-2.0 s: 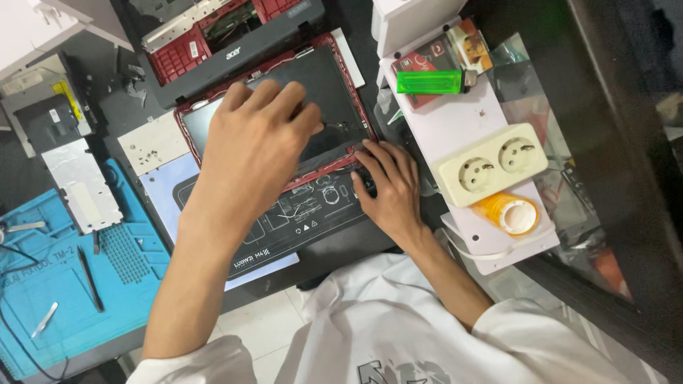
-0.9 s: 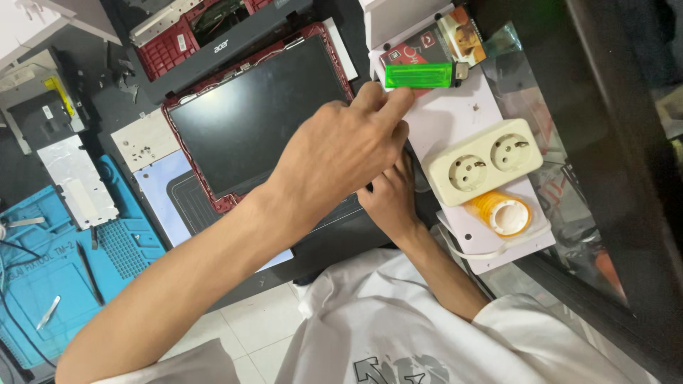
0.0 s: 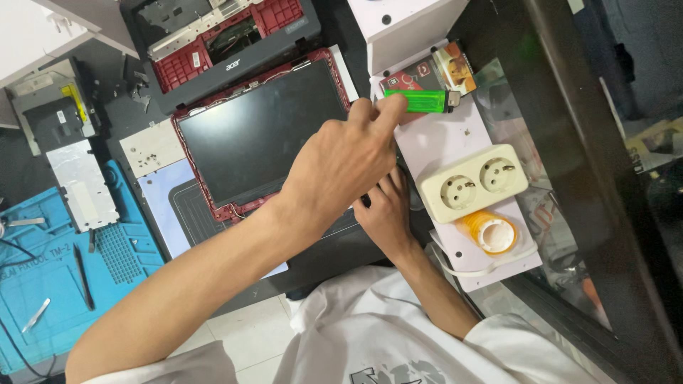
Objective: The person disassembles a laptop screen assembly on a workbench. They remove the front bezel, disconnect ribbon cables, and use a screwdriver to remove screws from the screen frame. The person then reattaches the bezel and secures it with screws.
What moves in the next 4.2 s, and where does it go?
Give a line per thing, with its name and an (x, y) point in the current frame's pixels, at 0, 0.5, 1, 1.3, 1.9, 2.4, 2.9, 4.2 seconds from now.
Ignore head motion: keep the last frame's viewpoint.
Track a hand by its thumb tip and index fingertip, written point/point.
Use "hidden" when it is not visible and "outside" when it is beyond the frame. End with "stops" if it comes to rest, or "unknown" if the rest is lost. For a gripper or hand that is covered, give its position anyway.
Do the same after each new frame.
black-handled screwdriver with screws stuck on its shaft: hidden hidden (260, 147) (178, 157) (173, 162) (125, 94) (129, 74) (109, 70)
left hand: (356, 145)/(355, 133) (356, 145)/(356, 132) (235, 154)/(228, 154) (180, 198)/(196, 194) (164, 198)/(177, 188) (84, 107)/(81, 106) (88, 90)/(74, 82) (67, 89)/(57, 86)
right hand: (355, 192)/(359, 171) (352, 189)/(356, 170) (353, 185)/(352, 168) (350, 185)/(352, 169) (329, 191)/(331, 163) (202, 77)/(179, 41) (206, 59)/(191, 37) (200, 32)/(191, 20)

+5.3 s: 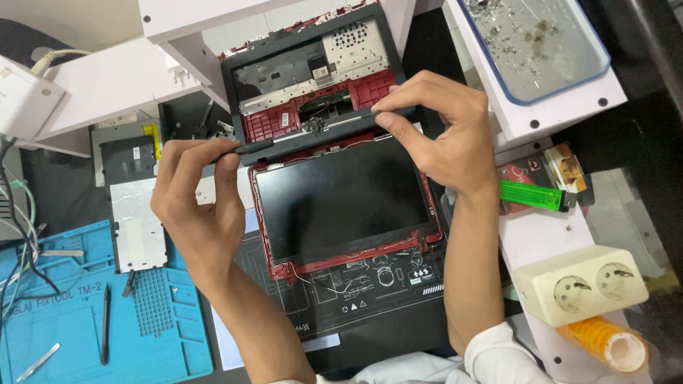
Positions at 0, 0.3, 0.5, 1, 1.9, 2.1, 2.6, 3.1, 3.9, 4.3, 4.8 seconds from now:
black-handled screwdriver with screws stuck on its shaft: (277, 140) (274, 152) (253, 152) (364, 198) (454, 224) (464, 226) hidden hidden hidden hidden hidden
left hand: (232, 150)/(230, 150) (229, 161)/(225, 159) (209, 170)/(207, 172) (341, 202)/(333, 197) (438, 226)/(432, 226) (439, 230)/(442, 227) (450, 237)/(451, 226) (459, 236)/(462, 224) (476, 241)/(478, 232) (451, 238)/(455, 223) (466, 239)/(475, 224)
right hand: (381, 118)/(386, 108) (371, 129)/(371, 114) (366, 136)/(372, 81) (418, 239)/(438, 210) (421, 248)/(458, 219) (421, 248)/(459, 218) (429, 252)/(459, 223) (430, 248)/(457, 229) (430, 251)/(452, 231) (425, 251)/(454, 231) (430, 253)/(457, 226)

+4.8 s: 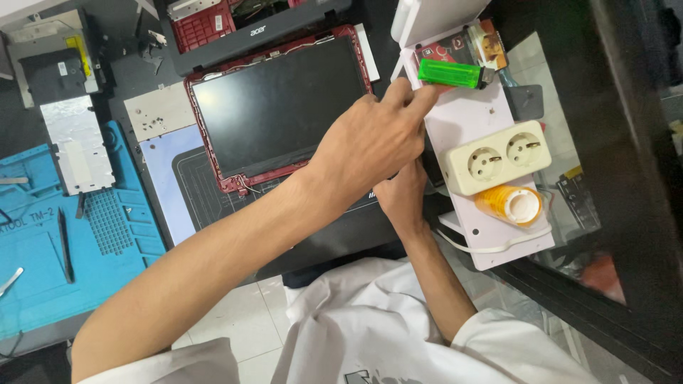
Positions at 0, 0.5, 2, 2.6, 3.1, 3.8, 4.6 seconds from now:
black-handled screwdriver with screws stuck on its shaft: hidden (295, 87) (199, 19) (203, 24) (202, 25) (168, 18) (161, 18)
left hand: (388, 134)/(396, 116) (262, 76)/(250, 72) (156, 19)/(152, 31) (153, 20)/(162, 59) (152, 20)/(168, 66) (121, 26)/(119, 37) (109, 24)/(111, 39)
right hand: (367, 162)/(391, 130) (345, 100)/(344, 88) (252, 14)/outside (253, 14)/outside (251, 16)/outside outside outside

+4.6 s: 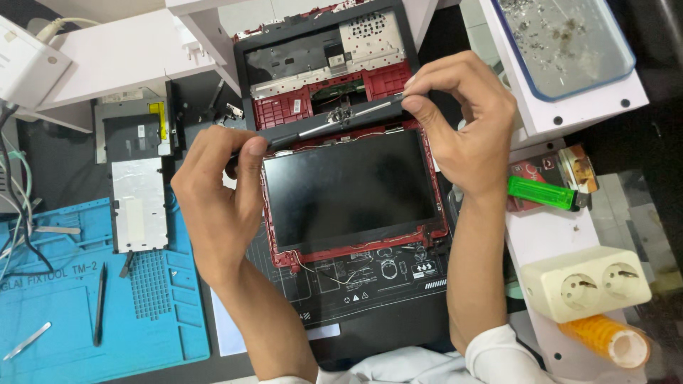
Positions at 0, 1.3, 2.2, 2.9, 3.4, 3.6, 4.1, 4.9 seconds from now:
black-handled screwdriver with screws stuck on its shaft: (303, 134) (297, 149) (296, 143) (297, 144) (293, 144) (295, 143) (296, 148) (320, 170)
left hand: (259, 135)/(253, 145) (266, 157)/(254, 141) (252, 152)/(241, 147) (254, 155)/(239, 144) (250, 152)/(241, 147) (252, 152)/(241, 146) (263, 160)/(250, 148) (289, 174)/(279, 164)
right hand: (400, 97)/(415, 95) (377, 126)/(389, 118) (406, 117)/(430, 104) (396, 122)/(417, 106) (393, 120)/(403, 109) (392, 121)/(402, 109) (389, 126)/(396, 115) (447, 166)/(429, 151)

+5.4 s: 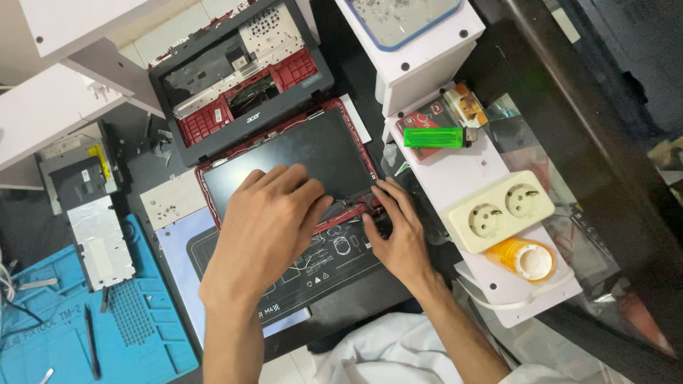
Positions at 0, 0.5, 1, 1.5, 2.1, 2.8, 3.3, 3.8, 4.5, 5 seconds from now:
black-handled screwdriver with screws stuck on its shaft: (333, 201) (367, 188) hidden hidden hidden hidden hidden hidden hidden (280, 213)
left hand: (327, 201)/(311, 204) (341, 202)/(349, 194) (364, 208)/(364, 194) (366, 208)/(366, 191) (377, 214)/(380, 193) (376, 213)/(376, 199) (377, 215)/(379, 204) (382, 204)/(377, 195) (386, 197)/(381, 193) (260, 231)/(255, 224)

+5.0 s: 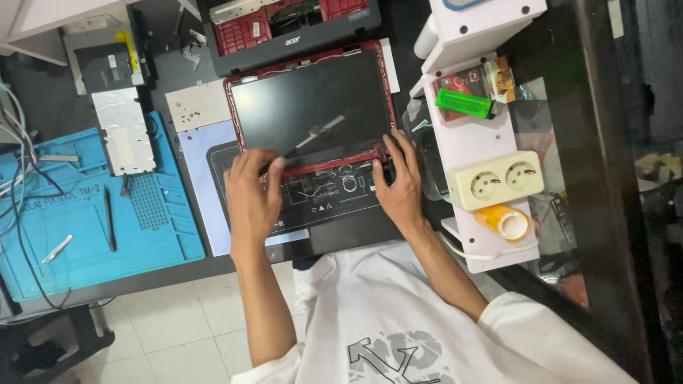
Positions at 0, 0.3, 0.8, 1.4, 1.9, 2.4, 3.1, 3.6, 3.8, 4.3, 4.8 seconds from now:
black-handled screwdriver with screws stuck on its shaft: (299, 146) (245, 144) (237, 150) (243, 146) (249, 145) (208, 158) (128, 67) (125, 87) (132, 109) (175, 139) (207, 158)
small metal laptop hinge: (192, 55) (192, 55) (192, 55) (192, 55) (192, 55) (192, 55) (192, 55) (183, 55) (148, 59) (207, 123) (242, 157)
left hand: (278, 159)/(273, 152) (242, 176)/(243, 158) (236, 176)/(241, 158) (238, 176)/(241, 158) (240, 173)/(246, 162) (213, 168)/(215, 164) (165, 76)/(165, 71) (160, 92)/(164, 88) (156, 97)/(168, 96) (216, 132)/(225, 132) (239, 167)/(244, 167)
right hand: (377, 161)/(387, 133) (372, 161)/(383, 132) (323, 178)/(323, 157) (277, 193)/(268, 170) (270, 185)/(264, 173) (247, 132)/(251, 134) (203, 52)/(185, 38) (188, 35)/(172, 28) (162, 59)/(162, 54) (241, 135)/(230, 129) (256, 173)/(259, 175)

